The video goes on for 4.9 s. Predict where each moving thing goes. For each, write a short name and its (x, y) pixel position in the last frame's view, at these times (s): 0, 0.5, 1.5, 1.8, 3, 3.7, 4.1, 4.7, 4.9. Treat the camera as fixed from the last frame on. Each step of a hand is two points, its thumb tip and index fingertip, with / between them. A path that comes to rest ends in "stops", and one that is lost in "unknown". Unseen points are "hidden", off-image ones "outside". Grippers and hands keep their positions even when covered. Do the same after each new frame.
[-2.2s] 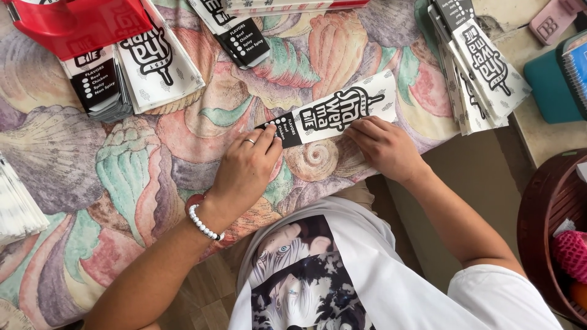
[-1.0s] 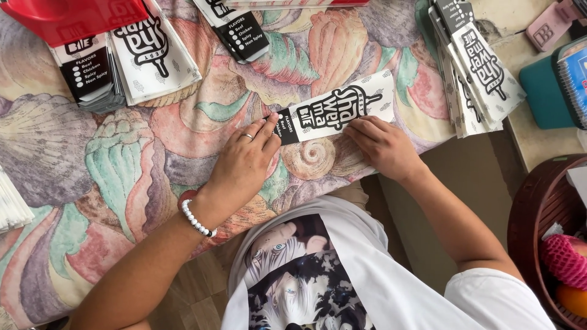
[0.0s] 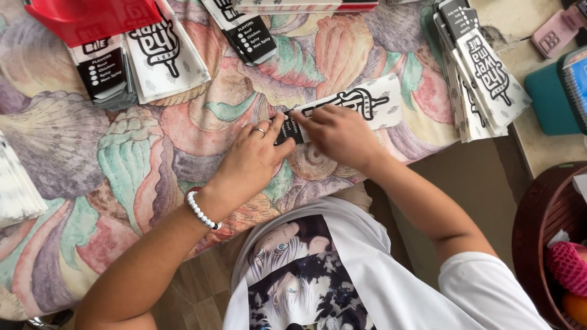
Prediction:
left hand: (279, 150)/(287, 147) (278, 151)/(288, 144) (274, 146)/(292, 147) (274, 144)/(293, 145) (290, 149)/(313, 137) (265, 148)/(294, 123) (269, 153)/(295, 127) (272, 151)/(296, 125) (271, 149)/(296, 126)
right hand: (307, 126)/(302, 123) (388, 89)/(375, 79) (384, 129)/(377, 128) (382, 131)/(376, 129) (378, 109)/(369, 99) (543, 44)/(535, 29) outside outside outside

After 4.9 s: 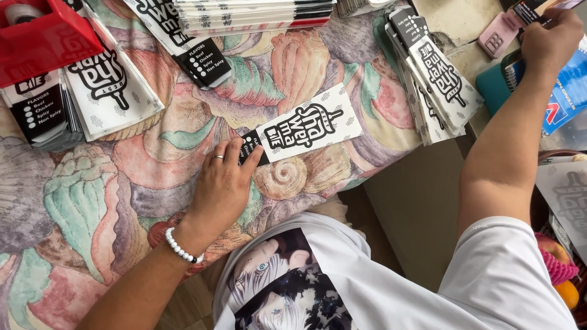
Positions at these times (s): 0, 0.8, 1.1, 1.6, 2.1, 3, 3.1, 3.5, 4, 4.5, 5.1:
folded shawarma paper sleeve: (301, 127) (302, 123) (300, 122) (301, 127) (298, 129) (291, 129) (293, 130) (294, 141) (318, 98) (450, 64) (429, 69)
left hand: (234, 170)/(257, 145) (249, 167)/(264, 162) (244, 166)/(265, 161) (243, 166)/(261, 162) (244, 168)/(259, 160) (260, 136)/(246, 131) (259, 131)/(244, 123) (281, 131)/(273, 129) (261, 89)/(248, 102) outside/(165, 18) (214, 14)/(211, 4)
right hand: (534, 28)/(548, 12) (278, 175)/(273, 140) (289, 188)/(284, 147) (329, 169)/(329, 145) (312, 144)/(311, 119) (318, 116)/(325, 91) (318, 115)/(325, 92) (289, 134)/(296, 105) (348, 122)/(370, 74) (450, 54)/(451, 66) (288, 11)/outside

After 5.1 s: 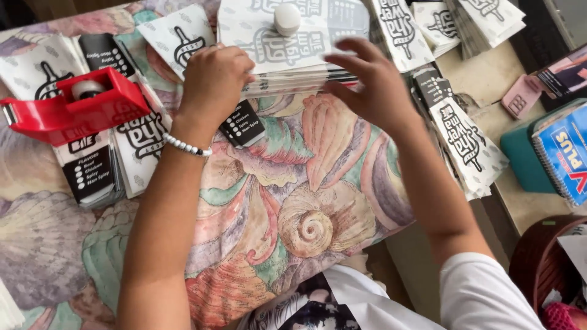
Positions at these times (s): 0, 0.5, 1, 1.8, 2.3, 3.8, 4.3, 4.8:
unfolded shawarma wrapper sheet: (293, 32) (286, 34) (278, 42) (274, 43) (268, 41) outside (362, 26) (328, 197)
left hand: (254, 81)/(253, 72) (246, 58)/(239, 54) (248, 60)/(221, 47) (236, 61)/(230, 55) (236, 49)/(228, 42) outside outside (263, 236)/(258, 214)
right hand: (327, 85)/(325, 59) (268, 62)/(267, 62) (273, 49)/(279, 51) (272, 52)/(283, 51) (289, 45)/(281, 48) (277, 41)/(291, 19) (374, 31)/(340, 20) (585, 90)/(584, 86)

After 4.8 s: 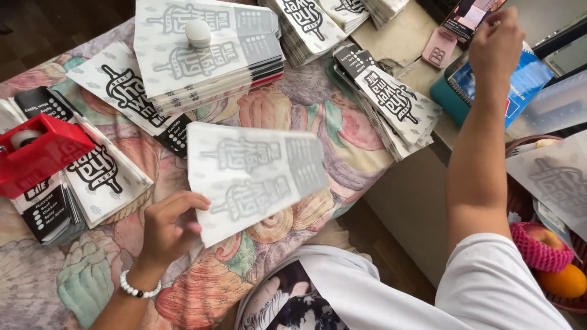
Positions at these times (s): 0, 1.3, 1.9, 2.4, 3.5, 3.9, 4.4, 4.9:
unfolded shawarma wrapper sheet: (257, 176) (259, 185) (252, 174) (224, 149) (239, 141) (244, 140) (250, 141) (241, 138)
black smartphone: (471, 16) outside (467, 20) stops
left hand: (207, 227)/(208, 211) (210, 197)/(183, 164) (201, 190)/(179, 159) (199, 186)/(190, 169) (201, 196)/(192, 163) (210, 182)/(208, 173) (206, 182)/(210, 176) (201, 178)/(207, 180)
right hand: (487, 24)/(486, 21) (476, 36)/outside (291, 164)/(292, 114) (282, 135)/(288, 96) (285, 132)/(290, 109) (284, 134)/(292, 97) (283, 132)/(288, 119) (291, 132)/(296, 121)

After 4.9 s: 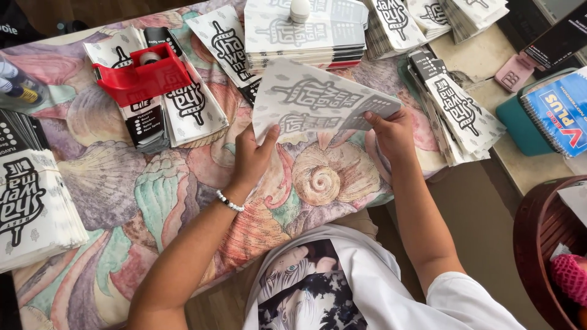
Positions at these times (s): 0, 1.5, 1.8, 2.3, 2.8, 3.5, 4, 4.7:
unfolded shawarma wrapper sheet: (319, 103) (319, 105) (310, 105) (311, 103) (333, 157) (311, 182) stops
left hand: (281, 124)/(283, 130) (276, 120)/(277, 120) (275, 124)/(278, 118) (273, 124)/(276, 114) (241, 159)/(260, 144) (265, 144)/(269, 140) (262, 144)/(263, 144) (259, 146)/(262, 147)
right hand: (361, 111)/(368, 103) (361, 110)/(369, 98) (353, 90)/(362, 74) (339, 74)/(339, 71) (335, 104)/(334, 105) (302, 139)/(304, 141) (305, 139)/(307, 140) (309, 139)/(301, 140)

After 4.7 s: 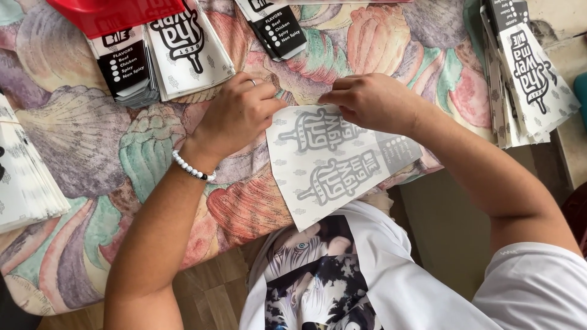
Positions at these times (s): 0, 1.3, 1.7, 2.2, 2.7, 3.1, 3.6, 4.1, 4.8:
left hand: (274, 109)/(278, 112) (281, 120)/(290, 109) (290, 124)/(297, 104) (293, 127)/(299, 105) (292, 127)/(308, 109) (296, 128)/(313, 111) (300, 128)/(318, 109) (296, 130)/(312, 107) (297, 122)/(312, 110)
right hand: (338, 107)/(327, 106) (331, 113)/(316, 114) (379, 96)/(349, 106) (389, 102)/(368, 100) (391, 113)/(359, 107) (394, 114)/(347, 105) (397, 115)/(380, 111) (396, 108)/(384, 102) (393, 116)/(392, 117)

